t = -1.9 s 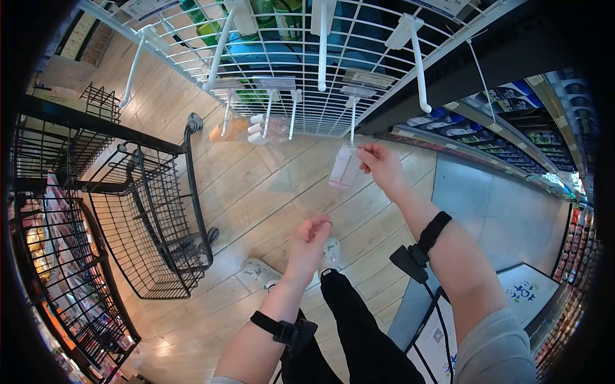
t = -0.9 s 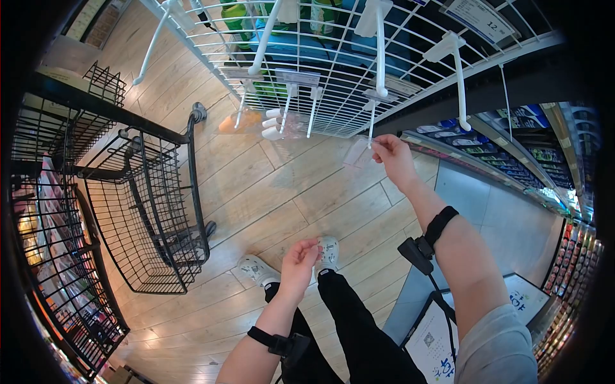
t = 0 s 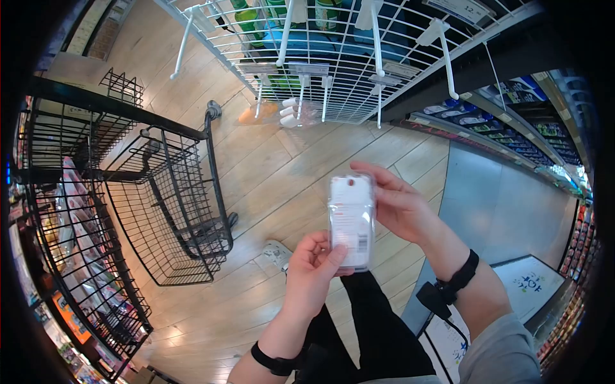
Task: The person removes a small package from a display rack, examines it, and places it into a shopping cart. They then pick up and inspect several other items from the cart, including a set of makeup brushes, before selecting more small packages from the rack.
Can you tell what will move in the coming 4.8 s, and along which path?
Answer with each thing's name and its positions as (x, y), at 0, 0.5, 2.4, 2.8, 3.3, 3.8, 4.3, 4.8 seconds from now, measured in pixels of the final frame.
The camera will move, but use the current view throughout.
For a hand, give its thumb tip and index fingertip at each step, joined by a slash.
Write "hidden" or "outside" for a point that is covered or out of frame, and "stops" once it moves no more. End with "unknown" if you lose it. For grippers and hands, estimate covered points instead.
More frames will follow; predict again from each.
pink and white blister pack: (351, 222) (341, 243) (320, 255) (321, 254) (324, 252) (330, 252) (334, 251) (374, 143)
left hand: (344, 247)/(342, 235) (321, 269)/(325, 257) unknown
right hand: (379, 188)/(355, 171) (370, 228)/(353, 206) (347, 244)/(333, 215) (349, 240)/(335, 213) (351, 239)/(335, 211) (356, 238)/(341, 200) (361, 217)/(351, 204) (387, 131)/(386, 131)

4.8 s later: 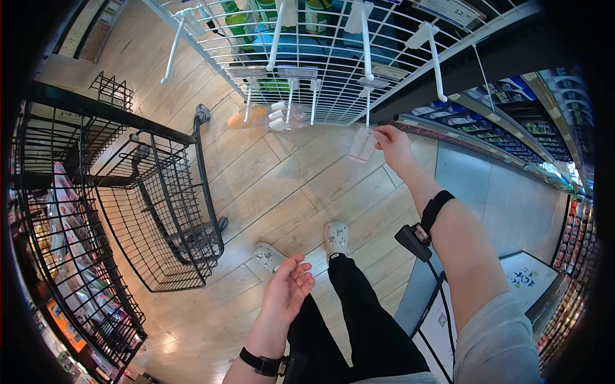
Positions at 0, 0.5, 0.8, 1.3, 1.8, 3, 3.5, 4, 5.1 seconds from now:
pink and white blister pack: (363, 145) (360, 119) hidden hidden hidden hidden hidden hidden hidden
stack of pink and white blister packs: hidden hidden hidden hidden (54, 324) hidden hidden (73, 361) hidden
gray and white metal tool packet: hidden hidden hidden hidden hidden (95, 297) (95, 297) (96, 305) (76, 340)
left hand: (292, 260)/(300, 258) (294, 253)/(301, 252) (283, 270)/(292, 267) outside (71, 327)/(62, 323) unknown
right hand: (376, 133)/(375, 133) (376, 114)/(376, 111) (379, 114)/(383, 99) (314, 308)/(306, 305) outside/(97, 380) unknown

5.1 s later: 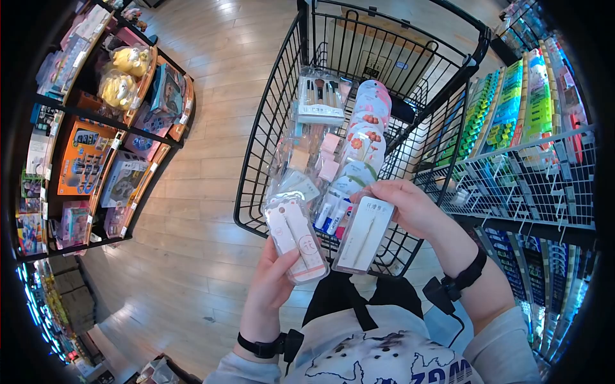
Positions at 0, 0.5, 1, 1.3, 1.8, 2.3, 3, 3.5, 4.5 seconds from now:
stack of pink and white blister packs: (296, 239) (289, 244) (278, 243) (258, 242) (246, 214) (234, 234) (321, 192) (331, 191) (410, 221)
gray and white metal tool packet: (364, 234) (358, 230) (356, 208) (347, 202) (304, 196) (293, 212) (399, 221) (403, 224) (348, 204)
left hand: (293, 250)/(288, 222) (293, 256)/(285, 229) (290, 260)/(273, 234) (272, 257)/(254, 236) (255, 231)/(234, 213) (250, 249)/(231, 232) (313, 211)/(294, 183) (313, 204)/(307, 182) (384, 239)/(366, 201)
right hand: (374, 185)/(355, 198) (369, 182)/(351, 193) (370, 171)/(356, 176) (366, 168)/(356, 172) (317, 179)/(318, 171) (309, 210)/(308, 199) (429, 217)/(432, 206) (447, 226)/(449, 215) (391, 197)/(397, 184)

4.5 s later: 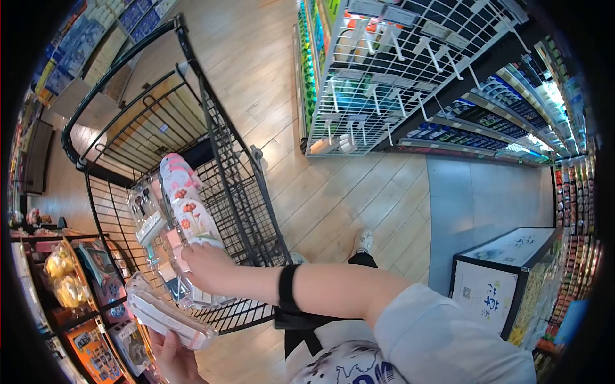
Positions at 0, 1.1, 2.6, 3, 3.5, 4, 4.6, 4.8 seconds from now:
stack of pink and white blister packs: (168, 312) (423, 202) (406, 196) (392, 194) (380, 197) (378, 210) (386, 214) (386, 213)
left hand: (167, 333)/(155, 309) (423, 205)/(405, 195) (408, 199)/(409, 195) (386, 193)/(395, 190) (384, 200)/(383, 194) (382, 213)/(382, 209) (390, 217)/(390, 214) (390, 216)/(390, 213)
right hand: (193, 272)/(192, 255) (430, 193)/(421, 183) (401, 180)/(395, 181) (388, 179)/(382, 179) (396, 146)/(397, 138) (393, 136)/(394, 125) (393, 135)/(391, 131) (393, 135)/(391, 131)

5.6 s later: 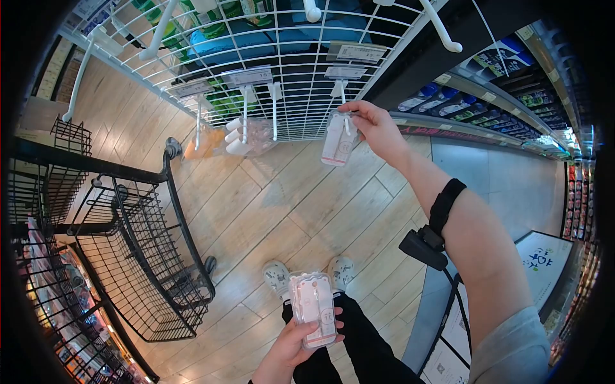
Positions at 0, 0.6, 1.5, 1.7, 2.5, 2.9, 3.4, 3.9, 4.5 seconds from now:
pink and white blister pack: (339, 138) (339, 143) (340, 145) (339, 146) (343, 194) (342, 189) (345, 154) (338, 140) (339, 144)
right hand: (355, 118)/(340, 111) (353, 127)/(341, 120) (357, 128)/(341, 120) (357, 127)/(341, 119) (352, 162)/(340, 152) (353, 162)/(342, 153) (356, 136)/(350, 128) (352, 126)/(347, 118) (352, 128)/(347, 117)

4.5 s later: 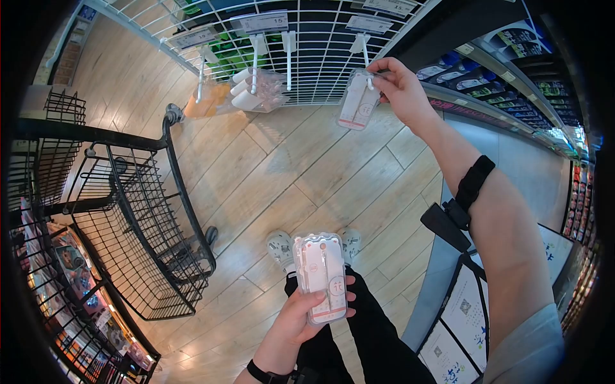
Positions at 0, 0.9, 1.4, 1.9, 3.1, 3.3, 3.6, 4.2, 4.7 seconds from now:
pink and white blister pack: (359, 100) (357, 86) (356, 78) (356, 78) hidden hidden hidden hidden hidden
stack of pink and white blister packs: (321, 277) (316, 261) (297, 246) (315, 252) (334, 249) (338, 244) (341, 228) (346, 187) (323, 196)
pink and white blister pack: hidden (330, 261) (345, 209) (366, 108) (360, 77) (374, 75) (364, 77) stops
pink and white blister pack: hidden hidden hidden hidden hidden hidden hidden (378, 199) (390, 105)
left hand: (320, 293)/(338, 269) (329, 281)/(327, 252) (317, 256)/(318, 239) (307, 254)/(329, 239) (322, 249)/(347, 237) (329, 243)/(351, 232) (338, 231)/(349, 221) (369, 206)/(360, 188) (325, 194)/(335, 191)
right hand: (375, 82)/(370, 71) (343, 204)/(336, 201) (358, 166)/(354, 166) (383, 92)/(380, 88) (382, 81)/(385, 74) (386, 76)/(390, 67) (380, 141)/(375, 141) (391, 165)/(389, 165) (403, 99)/(403, 98)

